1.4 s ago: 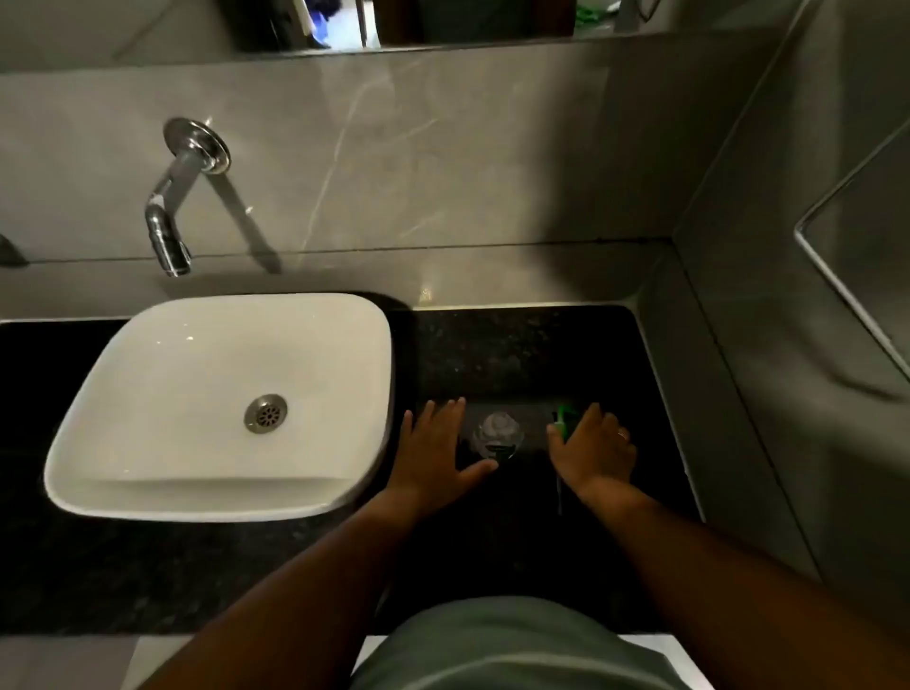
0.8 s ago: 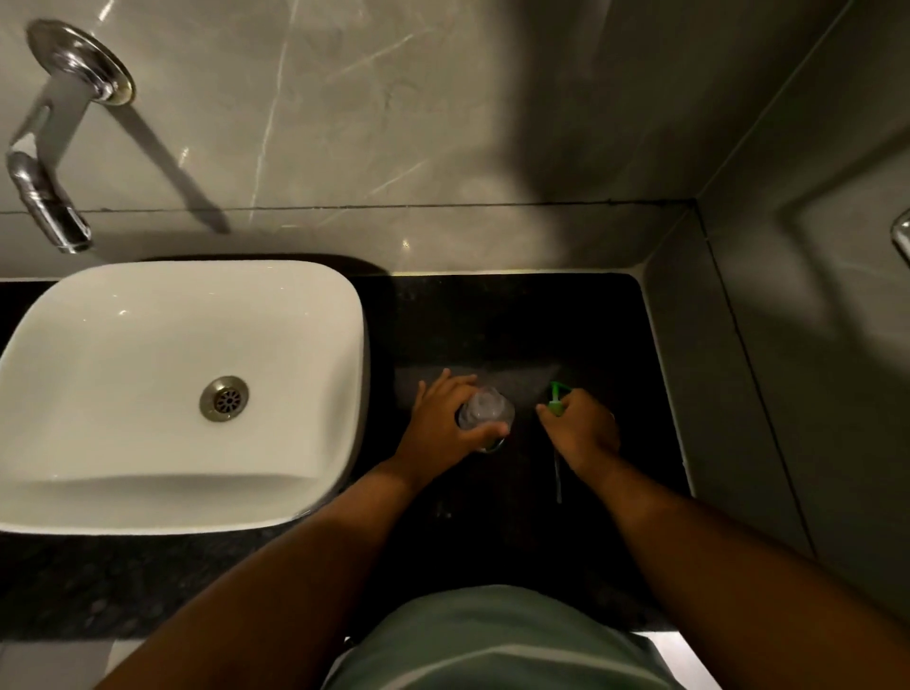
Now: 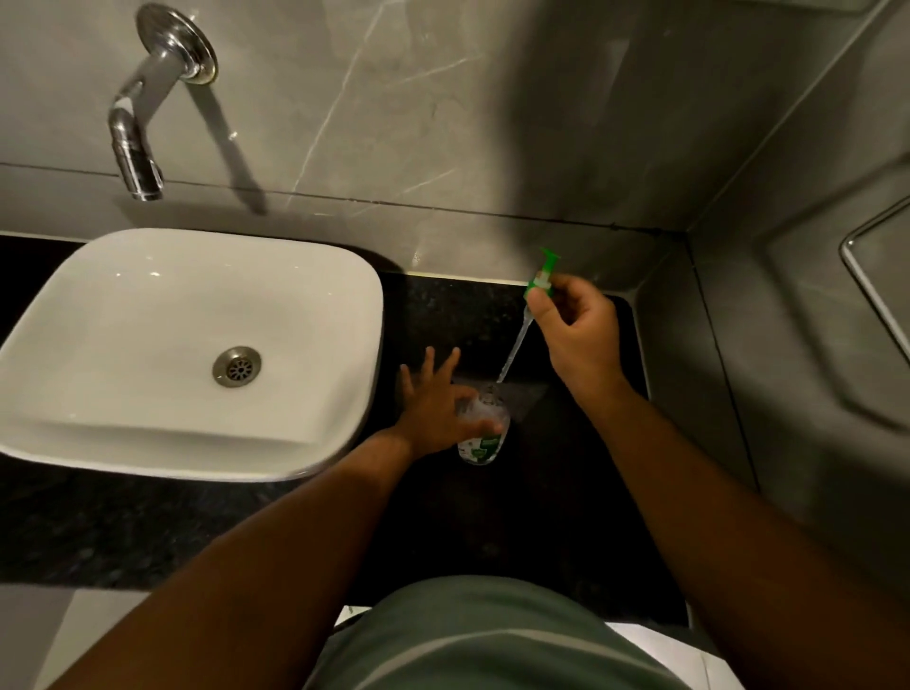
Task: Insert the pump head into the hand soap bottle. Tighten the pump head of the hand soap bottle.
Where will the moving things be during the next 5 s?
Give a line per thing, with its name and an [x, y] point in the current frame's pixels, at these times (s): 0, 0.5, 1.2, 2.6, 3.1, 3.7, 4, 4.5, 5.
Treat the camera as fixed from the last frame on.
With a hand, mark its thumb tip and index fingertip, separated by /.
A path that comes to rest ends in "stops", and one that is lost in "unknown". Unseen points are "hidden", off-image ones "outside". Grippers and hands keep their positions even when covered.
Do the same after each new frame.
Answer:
green pump head with tube: [540, 285] [502, 332] [493, 381] [491, 388] [494, 383] [497, 385] [499, 386] [496, 388] [493, 390]
left hand: [500, 425]/[480, 404] [505, 430]/[484, 399] [505, 424]/[490, 391] [506, 430]/[486, 391] [506, 427]/[486, 385] [507, 429]/[484, 392] [507, 430]/[485, 400] [508, 433]/[483, 391] [503, 433]/[492, 385]
right hand: [533, 289]/[540, 276] [493, 344]/[498, 326] [483, 396]/[494, 374] [488, 406]/[512, 354] [489, 404]/[505, 353] [487, 396]/[493, 371] [472, 398]/[494, 387] [481, 401]/[491, 386] [483, 409]/[475, 386]

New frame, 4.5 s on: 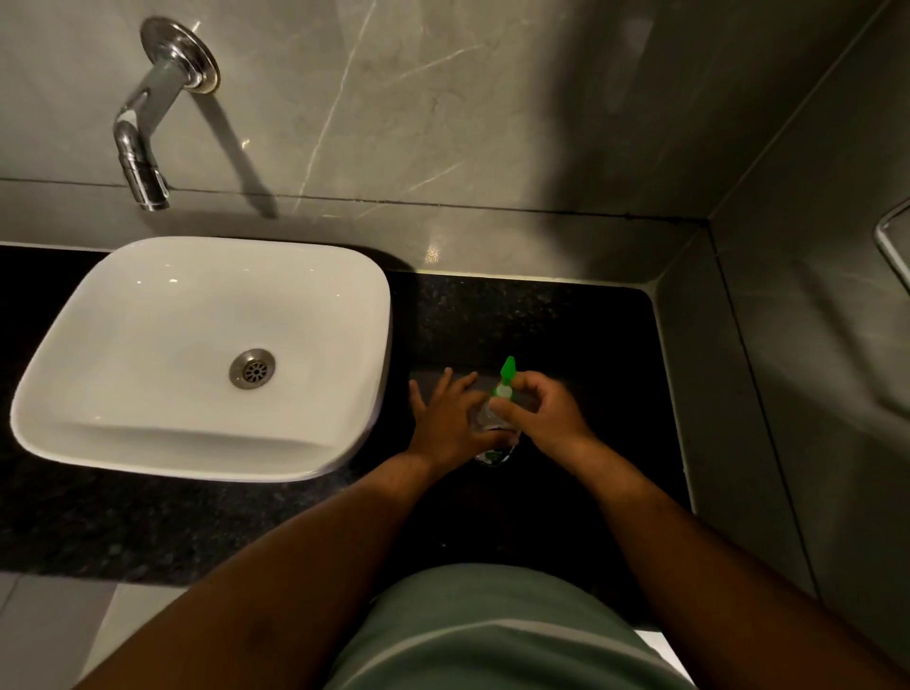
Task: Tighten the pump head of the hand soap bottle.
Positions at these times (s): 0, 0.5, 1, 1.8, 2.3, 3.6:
clear hand soap bottle: [495, 434] [492, 433] [495, 428] [490, 423] [486, 417] [479, 420]
left hand: [518, 433]/[494, 390] [513, 433]/[502, 384] [509, 419]/[491, 388] [495, 417]/[482, 388] [508, 419]/[484, 388] [500, 431]/[479, 394]
right hand: [490, 400]/[501, 385] [491, 409]/[484, 385] [488, 396]/[483, 382] [483, 383]/[498, 371] [524, 417]/[540, 365] [481, 402]/[516, 403]

